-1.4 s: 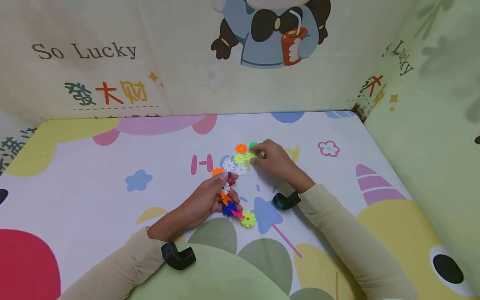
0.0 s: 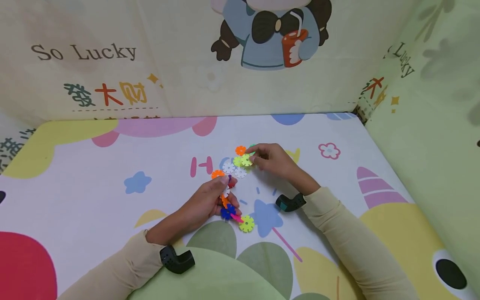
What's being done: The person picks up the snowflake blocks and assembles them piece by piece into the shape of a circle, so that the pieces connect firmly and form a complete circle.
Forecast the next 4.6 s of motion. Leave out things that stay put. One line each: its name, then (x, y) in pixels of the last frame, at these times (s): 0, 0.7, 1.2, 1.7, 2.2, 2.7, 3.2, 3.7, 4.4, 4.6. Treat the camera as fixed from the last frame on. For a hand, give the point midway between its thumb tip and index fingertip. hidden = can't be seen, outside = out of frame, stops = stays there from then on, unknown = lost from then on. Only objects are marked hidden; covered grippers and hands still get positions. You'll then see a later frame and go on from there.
multicolored snowflake block chain: (227, 208) (227, 210) (227, 210) (226, 211) (224, 214) (224, 215) (223, 215) stops
yellow-green snowflake block: (246, 160) (240, 166) (237, 171) (236, 174) (234, 177) (233, 178) (233, 180) (233, 180) stops
left hand: (231, 182) (233, 183) (234, 183) (234, 185) (233, 188) (231, 189) (229, 193) (229, 194) (234, 193) (233, 194)
right hand: (248, 157) (241, 161) (237, 167) (235, 170) (233, 172) (232, 175) (233, 176) (232, 177) stops

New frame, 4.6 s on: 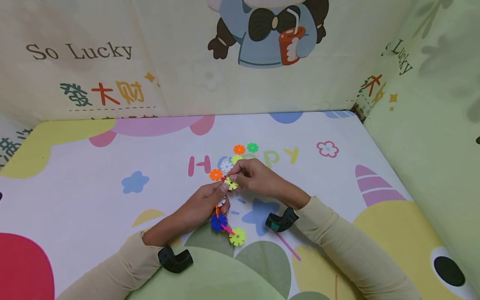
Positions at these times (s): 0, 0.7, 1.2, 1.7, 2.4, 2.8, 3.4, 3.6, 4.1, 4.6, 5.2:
left hand: (231, 193) (231, 190) (228, 192) (228, 188) (226, 185) stops
right hand: (229, 180) (237, 163) (238, 168) (238, 173) (241, 172) (241, 172) (239, 169) (238, 168) (236, 173) (234, 174) (232, 176)

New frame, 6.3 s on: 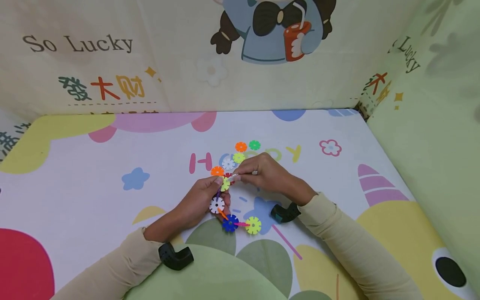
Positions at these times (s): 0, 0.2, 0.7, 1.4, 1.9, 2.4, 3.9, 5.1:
yellow-green snowflake block: (239, 157) (239, 157) (239, 157) (239, 157) (239, 157) (239, 157) (237, 163) (230, 168)
right hand: (232, 181) (232, 182) (231, 179) (239, 169) (243, 155) (239, 156) (237, 161) (230, 165)

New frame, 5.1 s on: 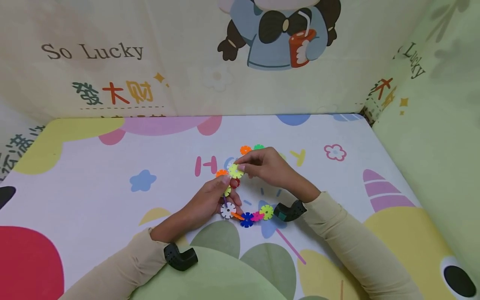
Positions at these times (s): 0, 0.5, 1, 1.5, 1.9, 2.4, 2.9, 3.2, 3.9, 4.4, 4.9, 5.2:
yellow-green snowflake block: (227, 191) (228, 195) (228, 195) (228, 194) (224, 196) (221, 196) (225, 198) (221, 196) (222, 196) (223, 199) stops
yellow-green snowflake block: (235, 171) (234, 174) (235, 175) (235, 173) (237, 178) (228, 175) (231, 178) stops
green snowflake block: (259, 147) (259, 147) (259, 147) (259, 147) (259, 147) (259, 147) (259, 149) (259, 148) (259, 149) (259, 150) (259, 154) (255, 157)
right hand: (236, 168) (233, 170) (234, 171) (233, 168) (241, 158) (254, 152) (259, 147) (258, 147) (259, 149) (260, 149) (264, 154) (260, 157)

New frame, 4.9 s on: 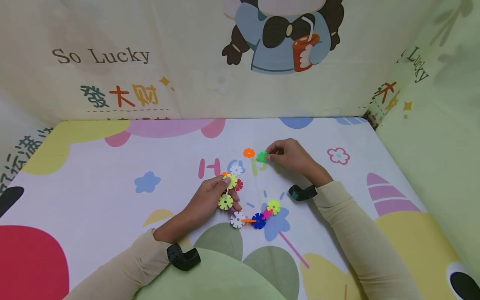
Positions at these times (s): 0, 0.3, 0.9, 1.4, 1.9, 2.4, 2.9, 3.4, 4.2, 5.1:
green snowflake block: (263, 157) (258, 160) (249, 169) (243, 175) (242, 176) (240, 178) stops
right hand: (267, 156) (263, 159) (253, 169) (246, 177) (245, 176) (242, 179) (242, 181) (241, 182) (242, 179) (252, 165)

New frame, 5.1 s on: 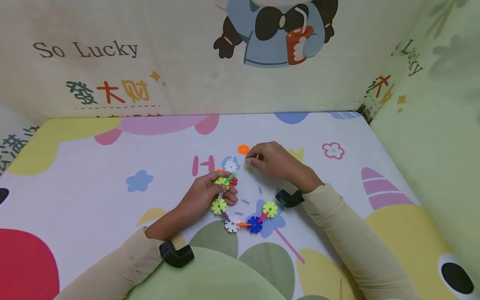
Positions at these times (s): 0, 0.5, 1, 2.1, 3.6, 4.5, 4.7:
multicolored snowflake block chain: (239, 225) (242, 224) (245, 223) (245, 225) (245, 224) (247, 229) (248, 231)
yellow-green snowflake block: (219, 207) (220, 209) (222, 211) (222, 212) (223, 212) (225, 217) (225, 219)
white snowflake block: (220, 195) (220, 198) (221, 200) (221, 201) (221, 202) (223, 206) (224, 208)
yellow-green snowflake block: (222, 183) (219, 184) (221, 189) (221, 190) (221, 192) (224, 197) (224, 199)
orange snowflake block: (243, 149) (243, 149) (242, 149) (246, 152) (237, 172) (237, 177) (236, 179)
left hand: (228, 181) (228, 181) (231, 179) (232, 181) (231, 182) (234, 188) (235, 190)
right hand: (246, 162) (250, 149) (247, 146) (248, 149) (241, 168) (238, 174) (238, 175)

